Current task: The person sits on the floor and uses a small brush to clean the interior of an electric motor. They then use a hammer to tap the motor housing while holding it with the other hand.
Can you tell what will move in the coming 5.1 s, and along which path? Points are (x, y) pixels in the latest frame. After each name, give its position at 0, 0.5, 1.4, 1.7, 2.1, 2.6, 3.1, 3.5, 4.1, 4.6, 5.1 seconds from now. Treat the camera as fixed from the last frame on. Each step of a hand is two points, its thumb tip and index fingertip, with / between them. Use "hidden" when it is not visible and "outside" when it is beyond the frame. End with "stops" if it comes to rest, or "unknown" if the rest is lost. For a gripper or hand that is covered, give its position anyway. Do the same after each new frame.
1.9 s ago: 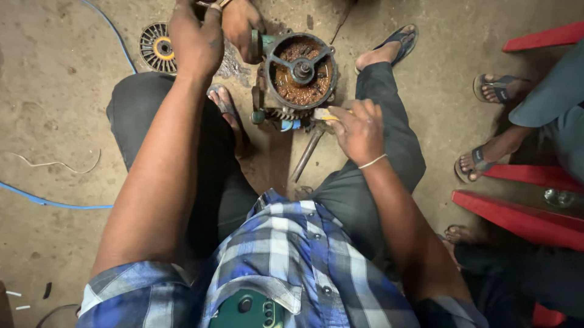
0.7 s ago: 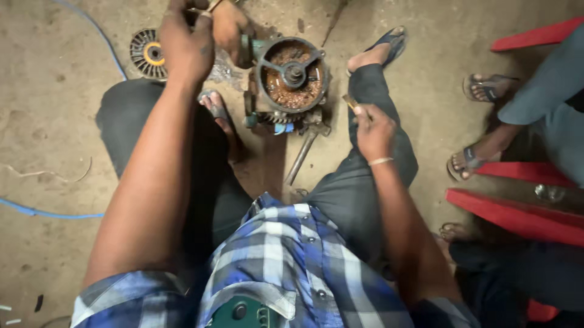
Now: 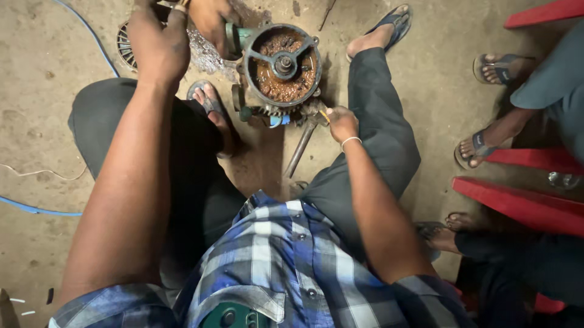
small yellow-handled brush: (325, 116) (331, 106) (328, 111) (277, 121) (300, 117) (293, 116) (265, 103) (342, 131) (327, 108) (345, 99) (346, 104)
left hand: (182, 6)/(174, 0) (176, 9)/(171, 6) (185, 4)/(179, 2) (186, 6)/outside (193, 3)/(187, 9) (195, 4)/(190, 9) (196, 2)/outside (189, 4)/outside (183, 14)/(179, 1) (182, 16)/(177, 2) (179, 12)/outside
right hand: (323, 104)/(327, 108) (334, 106)/(335, 106) (333, 119)/(332, 107) (289, 128)/(284, 115) (304, 125)/(304, 113) (294, 124)/(296, 111) (267, 111)/(270, 100) (346, 129)/(346, 126) (328, 104)/(330, 109) (347, 97)/(348, 87) (344, 101)/(347, 97)

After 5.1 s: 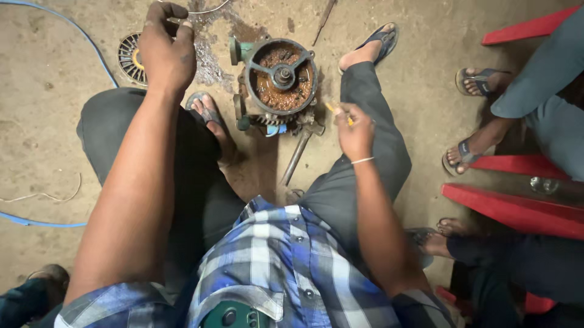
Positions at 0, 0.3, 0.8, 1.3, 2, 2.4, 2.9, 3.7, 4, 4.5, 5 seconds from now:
small yellow-handled brush: (339, 113) (327, 115) (325, 117) (330, 115) (316, 108) (331, 100) (304, 130) (313, 126) (302, 134) (313, 130) (311, 121)
right hand: (338, 111)/(340, 107) (328, 115)/(329, 110) (327, 118)/(328, 114) (332, 115)/(333, 109) (317, 117)/(320, 105) (330, 106)/(339, 88) (307, 130)/(306, 119) (315, 124)/(319, 114) (307, 140)/(310, 131) (326, 132)/(319, 123) (309, 128)/(312, 114)

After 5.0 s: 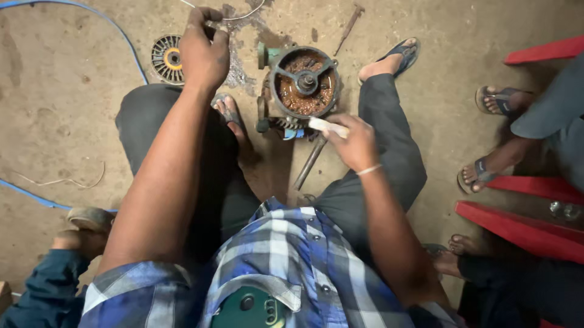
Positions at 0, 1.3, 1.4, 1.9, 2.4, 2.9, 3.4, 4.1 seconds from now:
small yellow-handled brush: (329, 128) (303, 75) (292, 79) (300, 82) (285, 86) (284, 65) (330, 56) (343, 128)
left hand: (221, 31)/(217, 16) outside outside outside outside outside outside outside
right hand: (326, 134)/(330, 121) (309, 89)/(305, 74) (300, 89)/(298, 76) (287, 92)/(288, 77) (285, 100)/(288, 84) (286, 81)/(289, 62) (332, 59)/(326, 46) (338, 132)/(338, 130)

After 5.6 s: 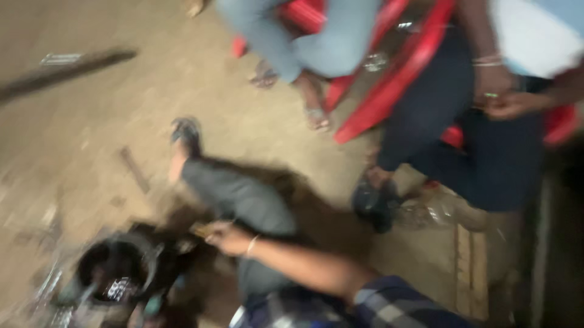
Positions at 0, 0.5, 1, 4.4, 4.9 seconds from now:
small yellow-handled brush: (203, 231) (230, 204) (204, 173) (130, 252) (130, 253)
left hand: (33, 308)/outside outside outside unknown
right hand: (203, 238)/(199, 230) (227, 220)/(220, 199) (207, 178)/(214, 179) (126, 235)/(128, 241) (127, 234)/(124, 243)

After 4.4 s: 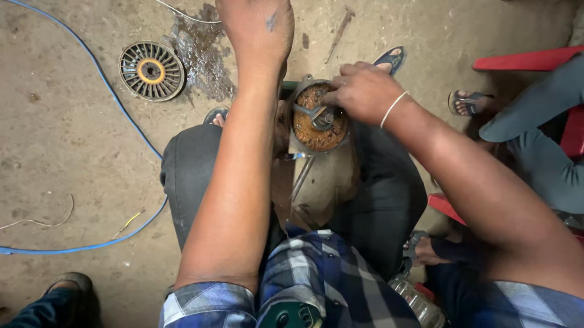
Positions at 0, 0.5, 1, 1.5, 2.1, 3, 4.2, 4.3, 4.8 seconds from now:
right hand: (341, 102)/(328, 101) (344, 103)/(327, 100) (359, 81)/(365, 83) (358, 104)/(350, 97) (348, 114)/(333, 104) (355, 109)/(360, 104) (332, 121)/(318, 111) (332, 123)/(319, 112) (352, 114)/(345, 100)

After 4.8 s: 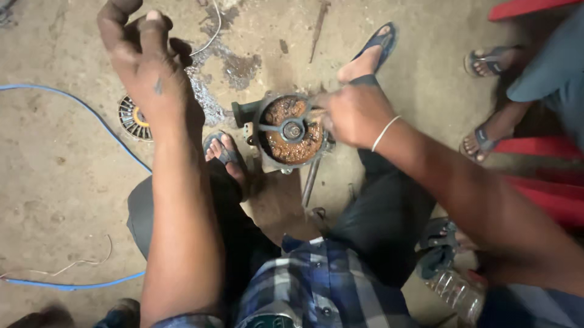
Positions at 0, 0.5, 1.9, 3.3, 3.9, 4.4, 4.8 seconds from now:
small yellow-handled brush: hidden hidden (318, 113) (314, 115) (317, 117) (318, 112) (324, 128)
left hand: (152, 21)/(141, 9) (164, 3)/outside (330, 193)/(349, 175) (317, 178)/(334, 161) (318, 189)/(337, 172) (316, 192)/(332, 177) (314, 184)/(331, 172)
right hand: (327, 118)/(318, 105) (317, 125)/(305, 117) (326, 116)/(322, 104) (320, 116)/(314, 109) (321, 121)/(319, 108) (319, 118)/(315, 116) (323, 138)/(326, 124)

